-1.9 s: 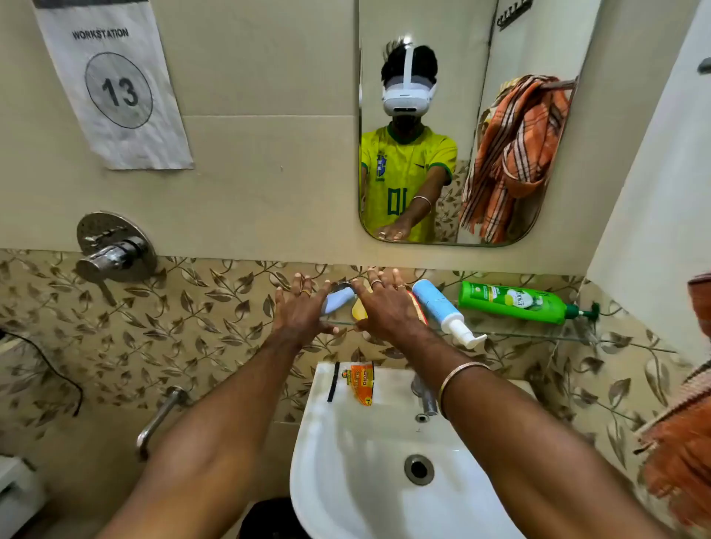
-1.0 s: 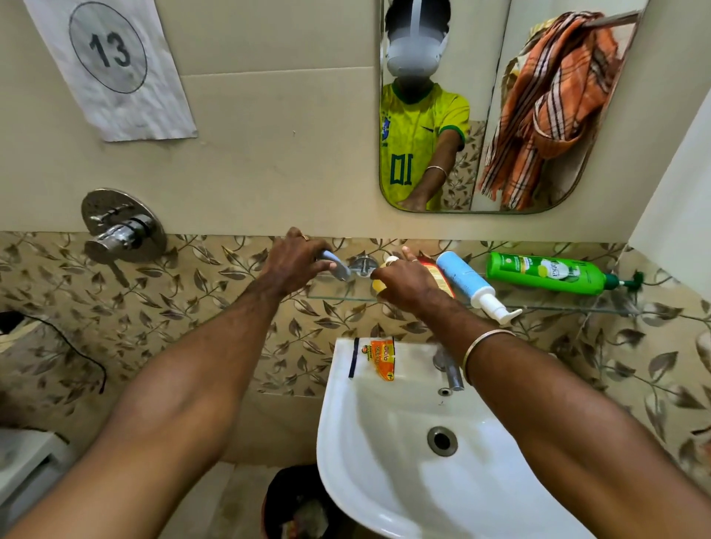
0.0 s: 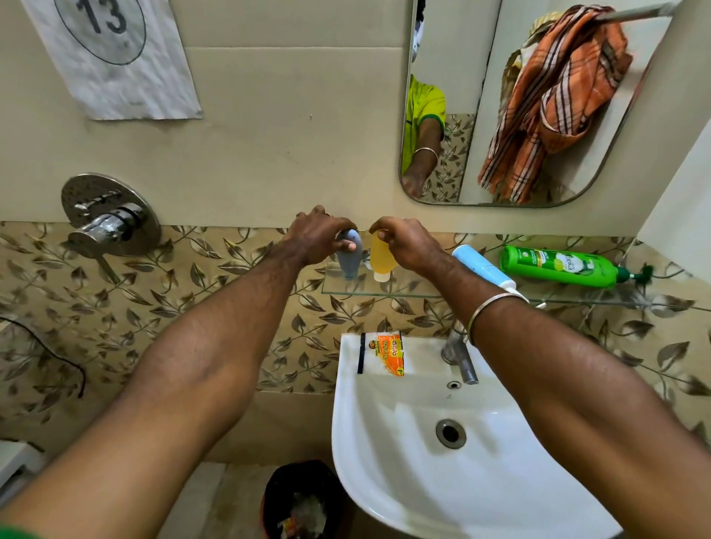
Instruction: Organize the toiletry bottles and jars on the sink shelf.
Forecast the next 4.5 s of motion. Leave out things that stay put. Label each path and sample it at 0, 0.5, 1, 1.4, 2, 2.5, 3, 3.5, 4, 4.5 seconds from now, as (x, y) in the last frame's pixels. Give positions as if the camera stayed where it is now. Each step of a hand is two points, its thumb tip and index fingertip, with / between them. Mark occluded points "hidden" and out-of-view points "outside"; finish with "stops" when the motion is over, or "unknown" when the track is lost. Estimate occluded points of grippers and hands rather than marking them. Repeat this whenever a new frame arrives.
red shampoo bottle: (456, 278) (456, 278) (456, 278) (452, 285) (446, 244) (419, 239) stops
light blue bottle with white pump: (482, 269) (482, 269) (482, 269) (482, 269) (482, 269) (486, 276) (489, 248) (465, 246) (455, 245) (457, 244)
left hand: (353, 244)/(352, 227) (359, 248)/(354, 220) (450, 284)/(444, 232) (463, 325)/(478, 296) (452, 253)/(451, 226) (435, 211)/(432, 189) (430, 209)/(428, 187) stops
right hand: (387, 235)/(374, 227) (376, 234)/(370, 224) (488, 235)/(462, 218) (538, 276)/(497, 256) (526, 300)/(484, 268) (517, 304)/(483, 270) (485, 257)/(482, 233) (457, 237)/(463, 216) (446, 247)/(452, 216) (446, 246)/(452, 213)

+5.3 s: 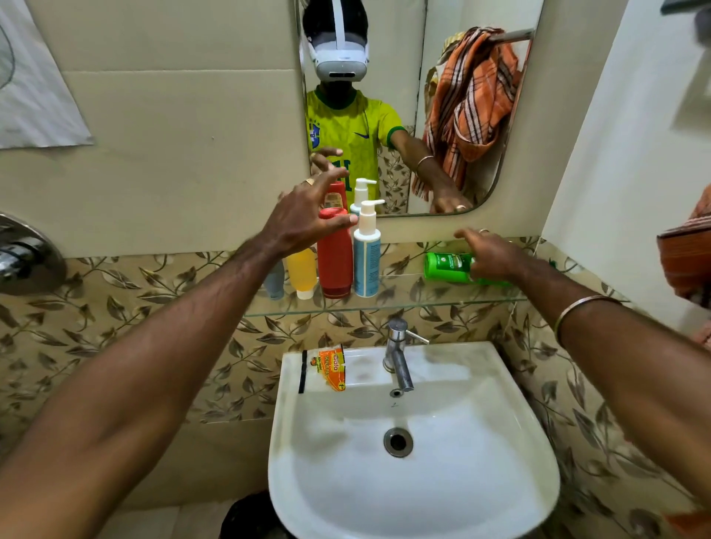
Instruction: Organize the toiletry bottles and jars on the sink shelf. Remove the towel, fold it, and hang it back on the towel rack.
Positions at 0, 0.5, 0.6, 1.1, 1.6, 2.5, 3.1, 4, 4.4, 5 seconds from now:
green pump bottle: (469, 267) (476, 269) (477, 270) (479, 251) (451, 236) (415, 240) (409, 239) (404, 247) stops
orange plaid towel: (689, 261) (689, 261) (689, 261) (689, 261) (689, 261) (689, 261) (689, 261) (689, 261) outside outside
left hand: (358, 217)/(347, 173) (430, 247)/(442, 214) (439, 261)/(454, 229) (441, 293)/(429, 244) (440, 291)/(408, 267) (410, 297)/(389, 281) (407, 291)/(386, 274) (650, 292)/(607, 243) outside outside
right hand: (474, 275)/(458, 233) (490, 296)/(474, 258) (487, 295)/(473, 258) (491, 266)/(458, 237) (441, 254)/(476, 212) (413, 269)/(417, 247) (411, 272)/(416, 250) (570, 218)/(588, 183) unknown

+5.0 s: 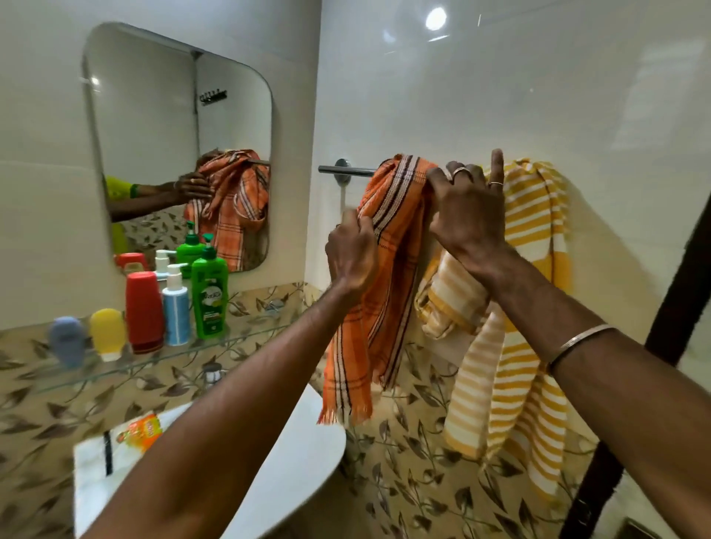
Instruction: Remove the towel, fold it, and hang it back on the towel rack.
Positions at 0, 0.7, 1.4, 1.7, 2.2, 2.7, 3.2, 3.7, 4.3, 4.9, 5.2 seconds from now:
orange plaid towel: (380, 267) (307, 352) outside outside outside outside outside outside outside outside outside
left hand: (359, 215)/(367, 224) (203, 276)/(231, 297) (155, 506)/(165, 500) outside outside outside outside outside outside outside outside
right hand: (449, 208)/(437, 173) (302, 228)/(295, 208) (262, 424)/(246, 415) outside outside outside outside outside outside outside outside

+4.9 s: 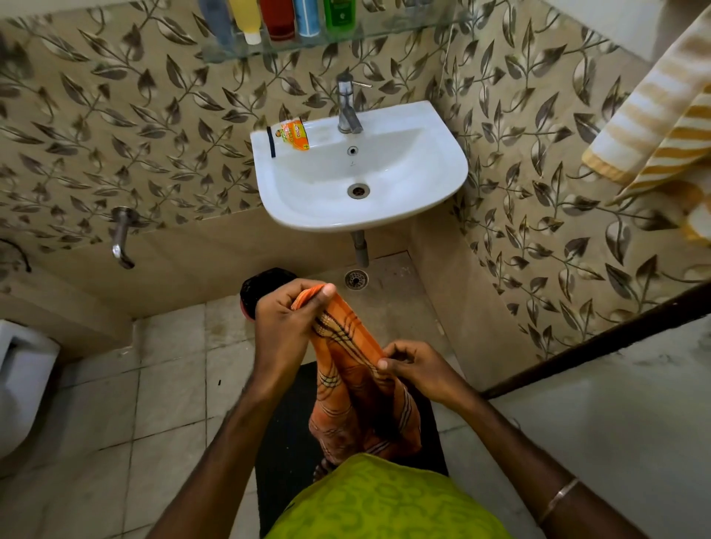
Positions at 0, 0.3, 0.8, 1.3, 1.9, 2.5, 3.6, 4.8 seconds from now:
orange plaid towel: (358, 389) (358, 392) (365, 406) (347, 392) (354, 414) (345, 406) (362, 378) (340, 384)
left hand: (327, 289)/(332, 291) (356, 314)/(346, 306) (369, 355)/(367, 350) (338, 322)/(332, 320) (363, 367)/(359, 363) (344, 350)/(341, 354) (346, 323)/(341, 325) (347, 321)/(343, 326)
right hand: (377, 361)/(379, 365) (371, 344)/(370, 350) (372, 370)/(369, 359) (380, 355)/(376, 362) (362, 363)/(364, 366) (374, 371)/(380, 381) (394, 328)/(407, 347) (390, 369)/(387, 371)

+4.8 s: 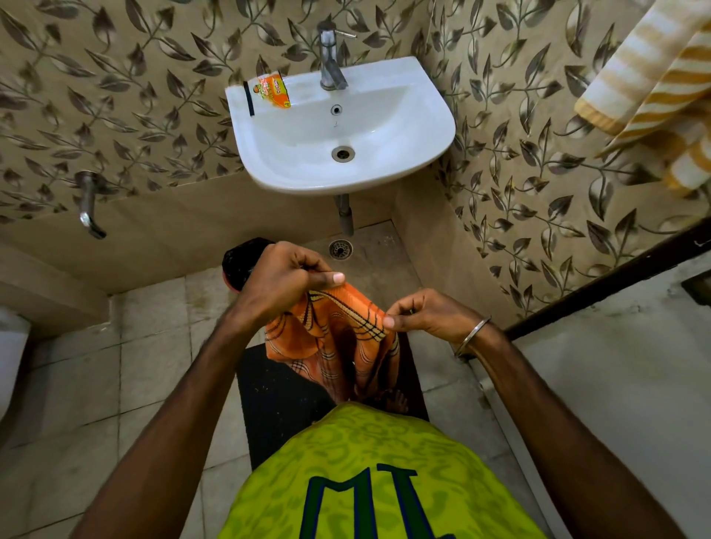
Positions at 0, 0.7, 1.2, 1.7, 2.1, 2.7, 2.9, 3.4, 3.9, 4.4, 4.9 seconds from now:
orange plaid towel: (336, 339) (338, 335) (335, 340) (352, 360) (363, 361) (343, 343) (339, 338) (361, 362) (362, 355) (349, 343) (365, 360)
left hand: (341, 277)/(337, 282) (333, 267)/(331, 275) (317, 261)/(314, 269) (388, 328)/(401, 295) (390, 320)/(384, 319) (357, 290)/(354, 291) (339, 284)/(337, 286) (391, 334)/(403, 305) (377, 311)/(372, 314) (339, 293)/(338, 298) (387, 325)/(388, 316)
right hand: (384, 323)/(381, 327) (382, 306)/(387, 319) (393, 331)/(404, 345) (383, 325)/(387, 331) (391, 313)/(392, 323) (400, 323)/(402, 334) (403, 322)/(408, 338) (384, 320)/(388, 331) (398, 305)/(399, 333) (407, 316)/(408, 334) (392, 308)/(395, 323)

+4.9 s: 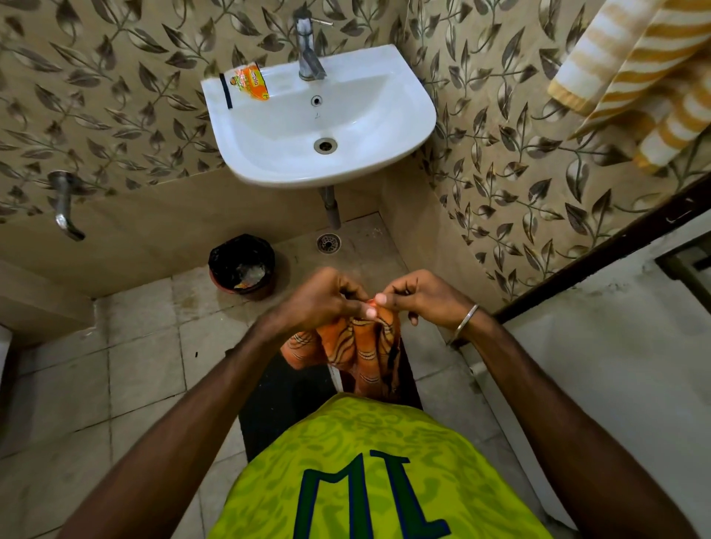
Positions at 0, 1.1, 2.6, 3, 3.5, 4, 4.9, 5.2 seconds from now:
orange plaid towel: (351, 348) (352, 357) (348, 349) (347, 352) (347, 356) (350, 352) (351, 351) (349, 362)
left hand: (371, 312)/(373, 303) (371, 316)/(376, 302) (352, 306)/(351, 305) (359, 318)/(369, 290) (366, 311)/(363, 309) (348, 303)/(351, 293) (349, 301)/(349, 301) (381, 328)/(389, 301)
right hand: (377, 296)/(380, 310) (376, 307)/(374, 309) (389, 323)/(384, 325) (384, 319)/(382, 321) (384, 326)/(381, 325) (388, 319)/(386, 321) (393, 316)/(390, 319) (379, 315)/(377, 318)

